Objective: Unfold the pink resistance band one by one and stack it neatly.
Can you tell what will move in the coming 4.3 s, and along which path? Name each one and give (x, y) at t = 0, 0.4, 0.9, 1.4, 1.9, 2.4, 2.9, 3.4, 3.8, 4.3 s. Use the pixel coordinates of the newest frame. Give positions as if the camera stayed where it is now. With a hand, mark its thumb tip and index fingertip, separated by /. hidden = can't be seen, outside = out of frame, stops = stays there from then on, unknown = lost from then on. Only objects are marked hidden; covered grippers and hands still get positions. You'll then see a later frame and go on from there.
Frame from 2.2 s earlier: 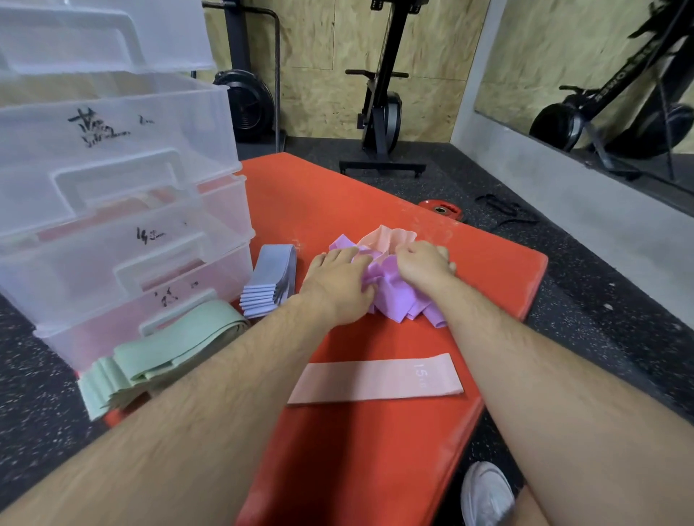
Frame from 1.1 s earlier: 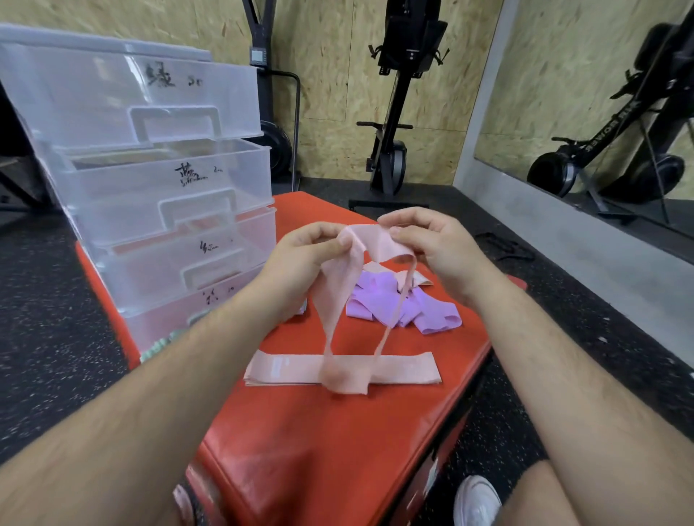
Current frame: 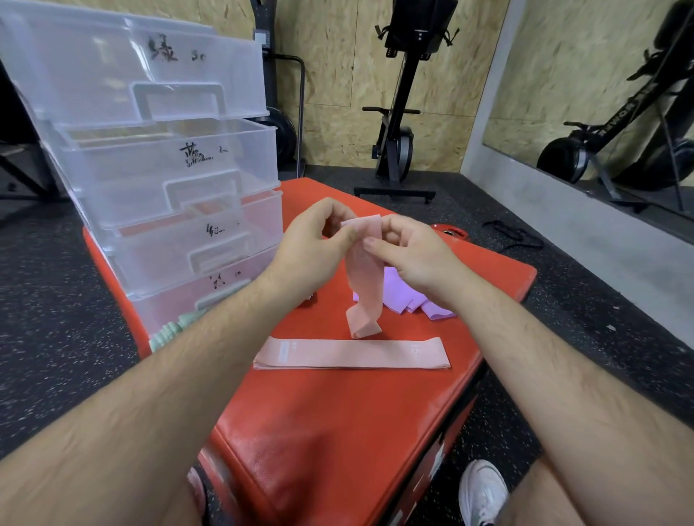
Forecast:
pink resistance band: (365, 273) (361, 270) (365, 301) (354, 349) (367, 354) (375, 353) (361, 348) stops
pink resistance band: (413, 265) (413, 265) (413, 265) (413, 265) (413, 265) (413, 265) (413, 265) (408, 241) (385, 193) (385, 268)
left hand: (361, 221)/(356, 227) (338, 211)/(332, 225) (279, 258)/(271, 269) (265, 335)/(274, 325) (336, 368)/(334, 340) (350, 361)/(353, 340) (402, 293)/(403, 269) (389, 270)/(391, 251) (383, 242)/(373, 210) (352, 243)/(355, 222)
right hand: (368, 244)/(362, 235) (356, 273)/(358, 264) (430, 319)/(423, 305) (432, 342)/(427, 332) (407, 367)/(394, 335) (396, 362)/(388, 338) (419, 280)/(405, 272) (435, 252)/(419, 238) (425, 204)/(404, 184) (375, 248)/(387, 234)

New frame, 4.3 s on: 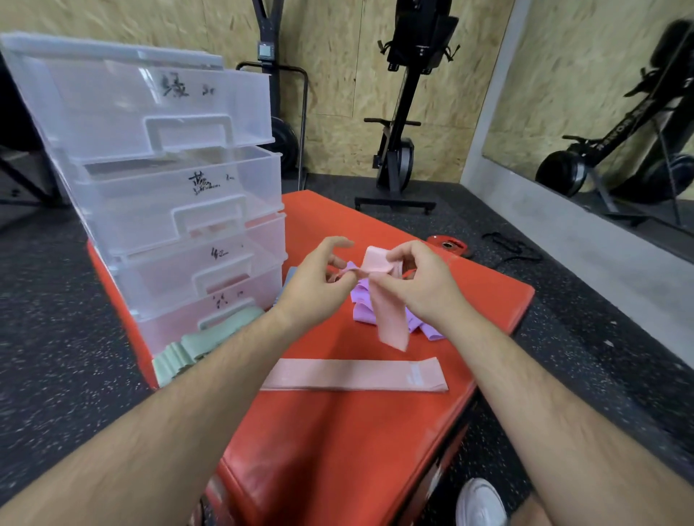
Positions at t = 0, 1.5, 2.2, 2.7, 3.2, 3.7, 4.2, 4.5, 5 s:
pink resistance band: (385, 293) (354, 367) (383, 372) (385, 371) (384, 370) hidden hidden hidden hidden
stack of pink resistance bands: (347, 376) (347, 376) (385, 380) (391, 380) (392, 381) (388, 384) (358, 387) (347, 390) (355, 383)
left hand: (353, 268)/(356, 248) (290, 357)/(285, 349) (360, 394)/(364, 365) (367, 390)/(372, 371) (368, 390)/(374, 366) (330, 394)/(329, 352) (328, 392)/(325, 336) (331, 393)/(325, 349) (331, 372)/(323, 352)
right hand: (375, 274)/(387, 260) (412, 364)/(413, 358) (420, 385)/(407, 363) (439, 379)/(444, 374) (442, 374)/(445, 370) (444, 347)/(443, 344) (332, 355)/(338, 351) (328, 362)/(331, 370) (382, 372)/(395, 371)

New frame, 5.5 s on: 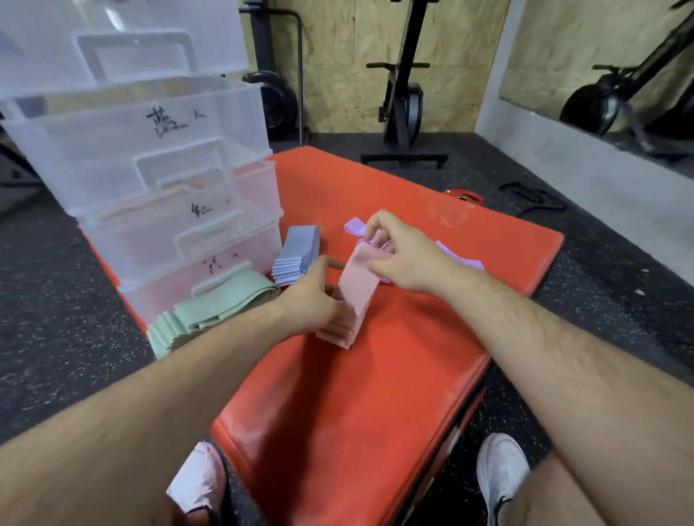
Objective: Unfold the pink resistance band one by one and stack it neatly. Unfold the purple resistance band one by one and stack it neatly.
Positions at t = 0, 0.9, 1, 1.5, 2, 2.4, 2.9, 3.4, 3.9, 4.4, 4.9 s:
stack of pink resistance bands: (355, 293) (328, 246) (328, 245) (337, 264) stops
purple resistance band: (399, 253) (399, 253) (399, 253) (399, 253) (403, 264) (403, 261) (380, 252) (353, 257) (364, 306) (371, 330) (370, 333)
left hand: (347, 306)/(344, 273) (333, 276)/(338, 269) (328, 278)/(336, 267) (385, 275)/(390, 273) (386, 283)/(394, 277) (402, 242)/(397, 237) (379, 226)/(369, 212) (321, 226)/(321, 230) (272, 286)/(264, 293) (274, 325)/(277, 325) (320, 297)/(322, 301)
right hand: (377, 264)/(370, 243) (338, 247)/(327, 246) (346, 243)/(334, 243) (424, 277)/(404, 283) (422, 283)/(415, 284) (413, 242)/(406, 245) (385, 251)/(382, 244) (362, 287)/(365, 277) (438, 312)/(436, 305) (456, 326)/(452, 322) (433, 291)/(429, 295)

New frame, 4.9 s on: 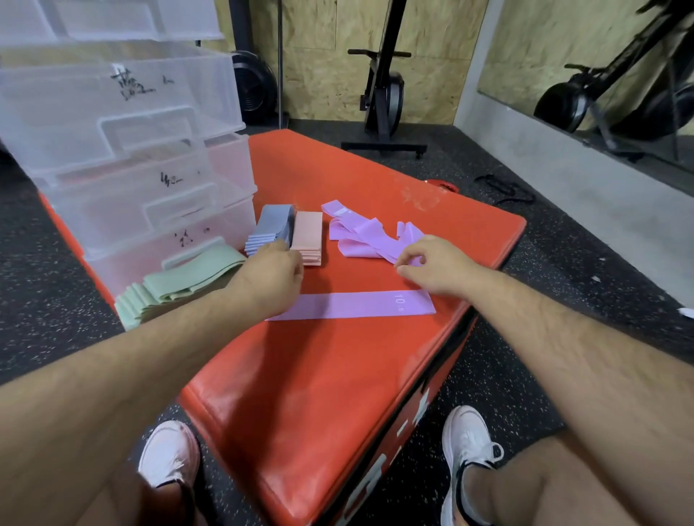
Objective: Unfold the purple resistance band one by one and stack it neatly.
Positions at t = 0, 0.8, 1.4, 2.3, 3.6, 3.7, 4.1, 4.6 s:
purple resistance band: (374, 243) (374, 233) (357, 229) (344, 250) (337, 302) (340, 303) stops
left hand: (292, 272)/(294, 276) (364, 223)/(364, 206) (341, 197)/(337, 194) (277, 207)/(276, 205) (251, 300)/(262, 296) (251, 296)/(266, 295) (320, 245)/(331, 237) (326, 242)/(335, 230)
right hand: (402, 267)/(398, 271) (385, 220)/(373, 198) (358, 214)/(361, 209) (384, 261)/(383, 240) (416, 304)/(414, 297) (408, 291)/(410, 291) (362, 245)/(352, 244) (367, 235)/(361, 238)

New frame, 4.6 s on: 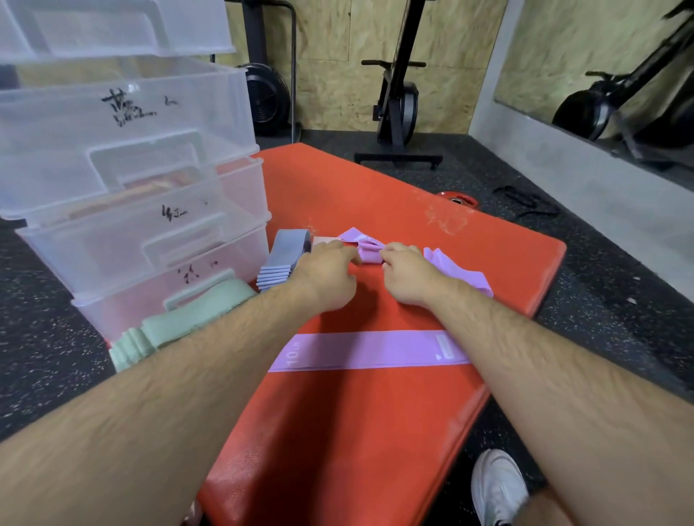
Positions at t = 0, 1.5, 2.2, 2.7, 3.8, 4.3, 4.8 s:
purple resistance band: (364, 246) (363, 288) (358, 268) (370, 351) (372, 365) stops
purple resistance band: (460, 272) (460, 272) (460, 272) (460, 272) (464, 293) (461, 278) (390, 274)
left hand: (347, 275)/(356, 260) (361, 259)/(347, 211) (286, 230)/(280, 228) (265, 326)/(265, 311) (377, 306)/(373, 303) (405, 282)/(408, 279) (418, 254)/(389, 195)
right hand: (391, 265)/(385, 267) (358, 262)/(366, 257) (399, 287)/(397, 275) (462, 337)/(452, 315) (451, 309)/(450, 313) (464, 275)/(448, 266) (418, 207)/(407, 189)

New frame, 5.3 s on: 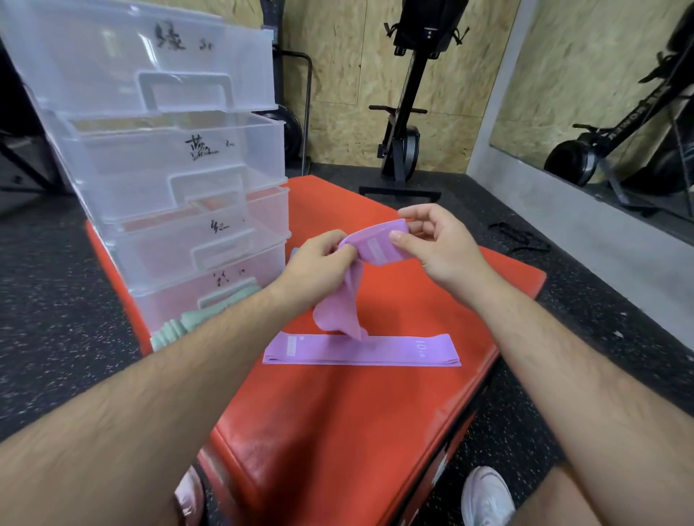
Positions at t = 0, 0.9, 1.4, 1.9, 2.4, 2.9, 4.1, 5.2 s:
purple resistance band: (349, 271) (362, 302) (368, 294) (380, 314) (390, 328) (382, 353) (418, 360) (313, 363)
left hand: (348, 248)/(347, 262) (372, 244)/(368, 245) (352, 234)/(350, 238) (292, 253)/(288, 260) (288, 291)/(279, 293) (288, 322)/(279, 314) (380, 363)/(389, 354) (291, 361)/(283, 338)
right hand: (396, 237)/(399, 218) (376, 254)/(375, 244) (357, 281)/(361, 277) (417, 330)/(418, 327) (445, 324)/(455, 319) (453, 340)/(446, 322) (462, 340)/(465, 340) (297, 324)/(307, 331)

